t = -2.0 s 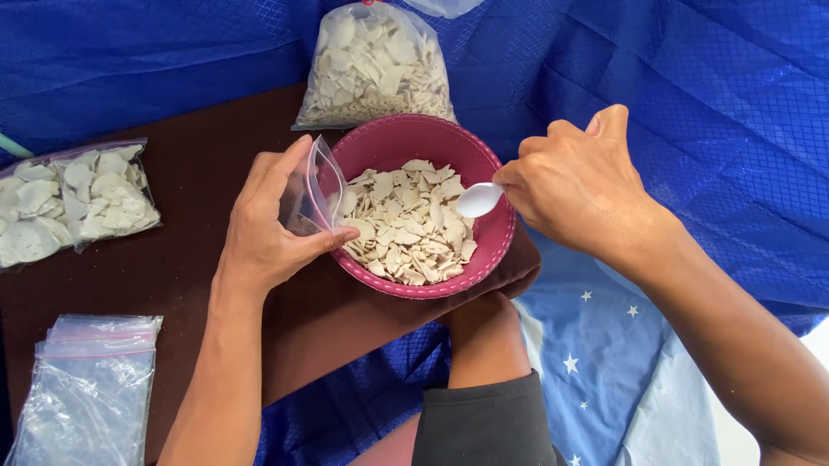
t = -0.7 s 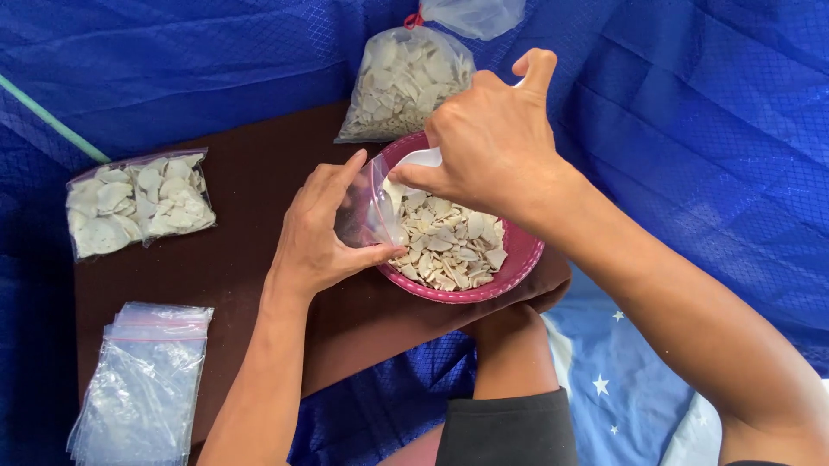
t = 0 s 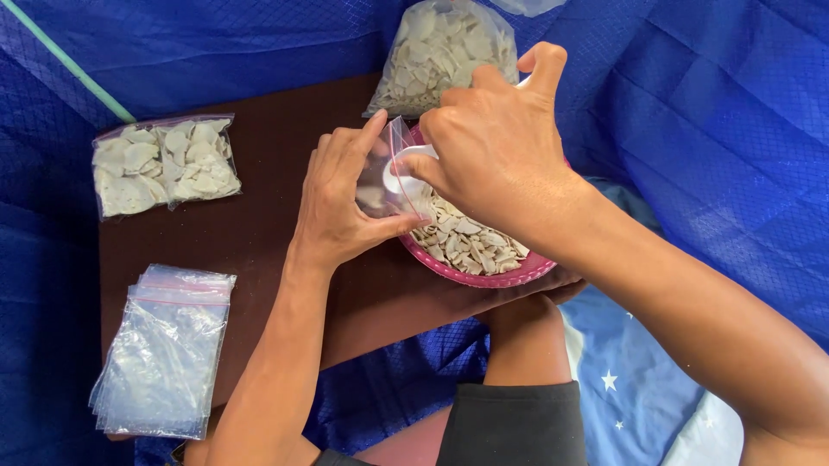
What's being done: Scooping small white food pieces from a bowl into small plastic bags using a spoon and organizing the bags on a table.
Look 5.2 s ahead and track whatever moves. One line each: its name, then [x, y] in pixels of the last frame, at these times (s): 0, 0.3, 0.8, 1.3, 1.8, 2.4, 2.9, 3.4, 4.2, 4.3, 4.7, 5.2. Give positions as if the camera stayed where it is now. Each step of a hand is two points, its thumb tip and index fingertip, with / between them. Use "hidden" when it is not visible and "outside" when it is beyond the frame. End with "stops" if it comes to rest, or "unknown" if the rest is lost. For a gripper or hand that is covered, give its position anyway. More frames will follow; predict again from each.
white plastic spoon: [420, 155] [437, 134] [426, 124] [447, 133] [447, 130] [451, 132] [424, 148] [447, 149] [484, 154] [506, 174] [510, 154] [493, 175]
small clear zip bag: [389, 179] [358, 150] [344, 115] [365, 125] [372, 124] [372, 129] [371, 160] [390, 169] [391, 171] [388, 172] [382, 178] [383, 180]
left hand: [431, 221]/[388, 116] [403, 218]/[341, 91] [280, 138]/[241, 68] [319, 134]/[326, 115] [325, 155]/[317, 125] [318, 162]/[302, 116] [361, 176]/[321, 96] [433, 218]/[384, 95] [409, 200]/[392, 121] [413, 203]/[392, 123] [408, 209]/[389, 129] [408, 210]/[388, 131]
right hand: [401, 158]/[454, 150] [436, 118]/[479, 147] [392, 133]/[388, 138] [418, 146]/[417, 153] [424, 139]/[420, 147] [435, 139]/[427, 147] [414, 161]/[414, 182] [420, 159]/[427, 196] [510, 150]/[497, 164] [530, 167]/[525, 174] [533, 154]/[532, 160] [523, 175]/[527, 194]

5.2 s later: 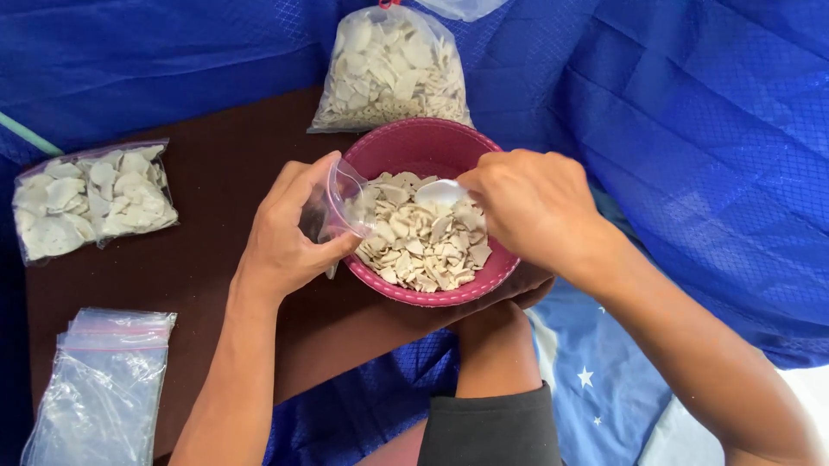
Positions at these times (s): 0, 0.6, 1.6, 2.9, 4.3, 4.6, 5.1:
white plastic spoon: [451, 193] [433, 185] [384, 199] [382, 183] [423, 179] [427, 181] [367, 170]
small clear zip bag: [337, 207] [314, 202] [311, 204] [310, 201] [320, 202] stops
left hand: [366, 235]/[337, 157] [352, 225]/[315, 151] [349, 231]/[310, 150] [347, 226]/[307, 151] [353, 230]/[318, 153] stops
right hand: [480, 191]/[487, 209] [460, 178]/[458, 183] [406, 185]/[403, 184] [374, 185]/[393, 177] [427, 170]/[435, 177] [433, 171]/[441, 177] [367, 145]/[388, 156]

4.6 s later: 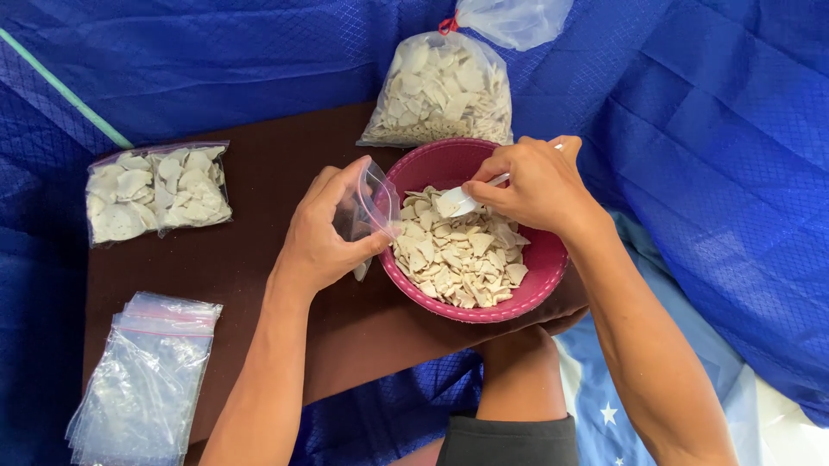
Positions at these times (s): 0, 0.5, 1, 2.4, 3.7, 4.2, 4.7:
white plastic spoon: [466, 195] [415, 180] [449, 147] [452, 208] [468, 201] [456, 209] [458, 162]
right hand: [474, 187]/[480, 193] [418, 157]/[436, 169] [465, 136]/[461, 134] [481, 208]/[469, 204] [499, 176]/[502, 149] [483, 185]/[481, 158] [498, 131]/[499, 103]

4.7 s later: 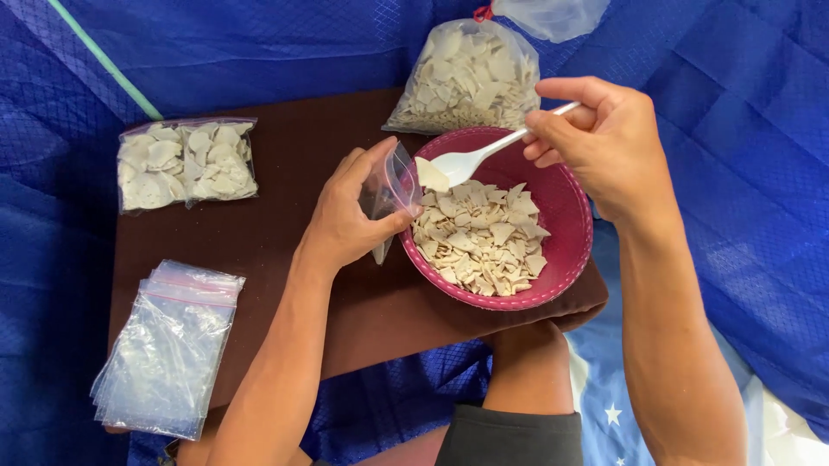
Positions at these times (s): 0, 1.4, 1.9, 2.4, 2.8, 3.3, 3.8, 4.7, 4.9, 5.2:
white plastic spoon: [487, 150] [461, 208] stops
small clear zip bag: [390, 189] [270, 218] [278, 237] [288, 241] [308, 247] [326, 237] [336, 242] [310, 238] [310, 228] [324, 228]
left hand: [416, 218]/[395, 146] [307, 227]/[183, 169] [269, 271]/[283, 257] [269, 278]/[278, 266] [295, 283]/[292, 271] [310, 291]/[297, 257] [320, 295]/[317, 272] [269, 278]/[278, 273] [275, 278]/[283, 286] [298, 289]/[289, 279]
right hand: [534, 119]/[535, 91] [330, 274]/[321, 241] [322, 274]/[317, 266] [329, 270]/[321, 262] [311, 288]/[311, 273] [311, 278]/[314, 266] [307, 276]/[312, 265] [286, 255]/[284, 238] [273, 260]/[274, 210] [290, 249]/[300, 217]

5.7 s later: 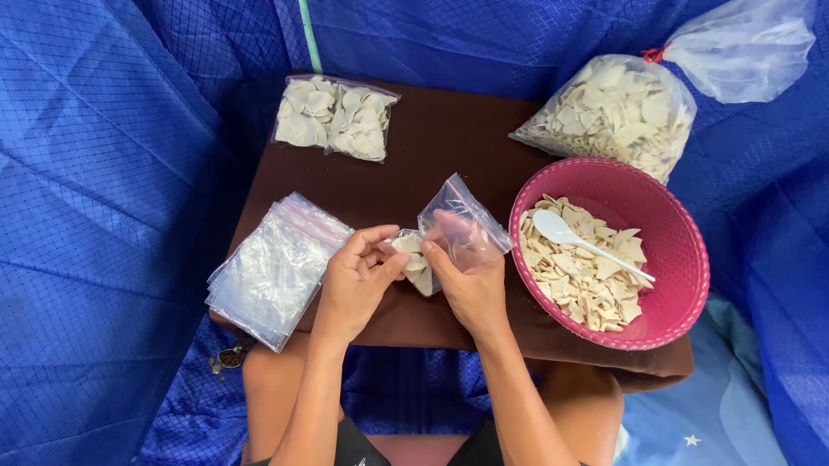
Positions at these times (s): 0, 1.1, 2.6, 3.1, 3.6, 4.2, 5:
small clear zip bag: [449, 236] [429, 225] [396, 218] [404, 227] [427, 233] [438, 230] [447, 226]
left hand: [410, 257]/[401, 233] [410, 262]/[409, 252] [418, 262]/[416, 252] [425, 268]/[415, 252] [437, 244]/[445, 234] [426, 250]/[439, 231] [437, 250]/[444, 226]
right hand: [421, 246]/[433, 213] [419, 237]/[429, 216] [444, 237]/[433, 234] [442, 259]/[430, 257] [438, 249]/[435, 245] [452, 257]/[448, 259] [462, 251]/[457, 246]

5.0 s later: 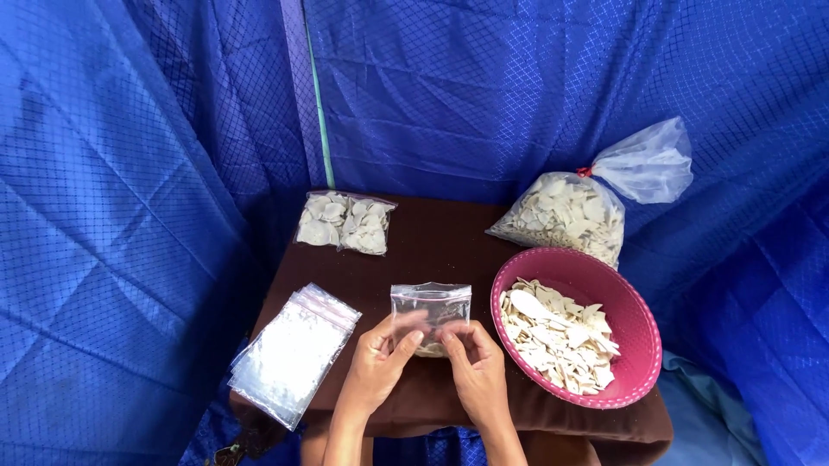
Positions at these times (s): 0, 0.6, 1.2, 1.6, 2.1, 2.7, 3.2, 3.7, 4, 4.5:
left hand: [422, 339]/[428, 317] [423, 342]/[431, 333] [424, 339]/[427, 340] [427, 339]/[426, 334] [423, 332]/[424, 326] [415, 333]/[409, 303] [409, 321]/[413, 306] [413, 328]/[419, 318] [413, 314]/[424, 312] [424, 317]/[432, 320]
right hand: [444, 339]/[440, 335] [444, 339]/[438, 338] [441, 339]/[436, 338] [437, 338]/[435, 336] [438, 335]/[436, 335] [434, 335]/[433, 334] [432, 329]/[431, 325] [442, 328]/[438, 327] [439, 334]/[433, 326] [451, 323]/[450, 314]

